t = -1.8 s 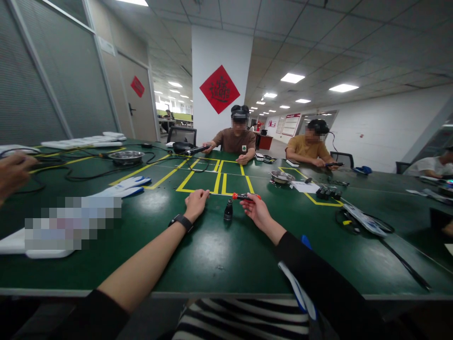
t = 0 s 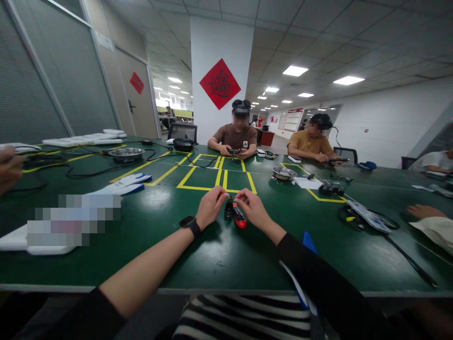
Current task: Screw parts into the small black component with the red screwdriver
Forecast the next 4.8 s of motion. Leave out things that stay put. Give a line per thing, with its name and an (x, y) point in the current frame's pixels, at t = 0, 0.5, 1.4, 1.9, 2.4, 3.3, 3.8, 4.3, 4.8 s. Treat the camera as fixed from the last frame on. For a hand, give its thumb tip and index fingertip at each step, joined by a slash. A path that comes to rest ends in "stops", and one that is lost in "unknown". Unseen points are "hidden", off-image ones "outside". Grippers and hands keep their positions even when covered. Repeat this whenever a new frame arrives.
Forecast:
left hand: (228, 195)/(227, 199) (233, 214)/(232, 197) (233, 215)/(232, 201) (235, 216)/(230, 208) (235, 215)/(230, 209) (235, 215)/(231, 208) (235, 214)/(230, 208) (235, 207)/(230, 209) (234, 208)/(230, 210)
right hand: (237, 201)/(236, 201) (236, 207)/(237, 208) (231, 211)/(232, 210) (231, 211)/(232, 211) (232, 210)/(231, 211) (236, 206)/(235, 206) (241, 213)/(235, 213) (244, 212)/(238, 212) (243, 206)/(237, 202)

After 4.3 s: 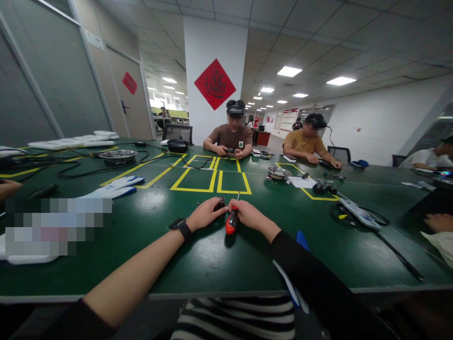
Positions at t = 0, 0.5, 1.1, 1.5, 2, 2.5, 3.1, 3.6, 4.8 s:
red and black screwdriver: (233, 219) (229, 210) (238, 194) (242, 192) (244, 189) (251, 187) (253, 186) (259, 183) (262, 183)
left hand: (228, 208)/(224, 210) (227, 209)/(223, 211) (227, 209)/(222, 210) (228, 209)/(224, 209) (228, 209)/(225, 209) (228, 209)/(224, 210) (228, 210)/(224, 211) (229, 215)/(225, 210) (229, 219)/(230, 204)
right hand: (237, 212)/(231, 213) (236, 206)/(230, 202) (233, 198)/(233, 198) (235, 196)/(234, 195) (237, 193)/(235, 192) (244, 188)/(241, 189) (249, 187)/(246, 189) (254, 188)/(251, 185) (258, 186)/(252, 184)

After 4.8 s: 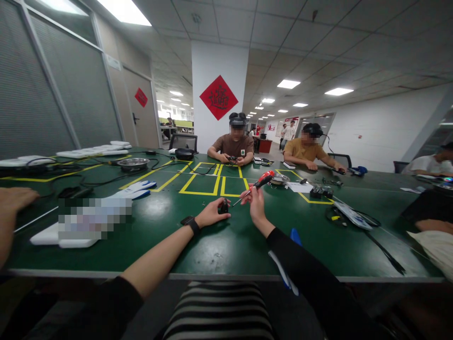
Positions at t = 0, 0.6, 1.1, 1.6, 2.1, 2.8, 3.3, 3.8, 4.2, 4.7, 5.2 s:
red and black screwdriver: (258, 185) (248, 189) (246, 190) (248, 189) (246, 188) (248, 187) (245, 186) (246, 185) (249, 187) (248, 185) (247, 184)
right hand: (255, 188)/(250, 186) (243, 195)/(240, 192) (241, 196)/(238, 192) (242, 196)/(239, 192) (241, 194)/(240, 190) (239, 192)/(244, 189) (241, 192)/(242, 189) (246, 191)/(242, 187) (245, 191)/(246, 189) (241, 192)/(243, 189) (244, 191)/(242, 186)

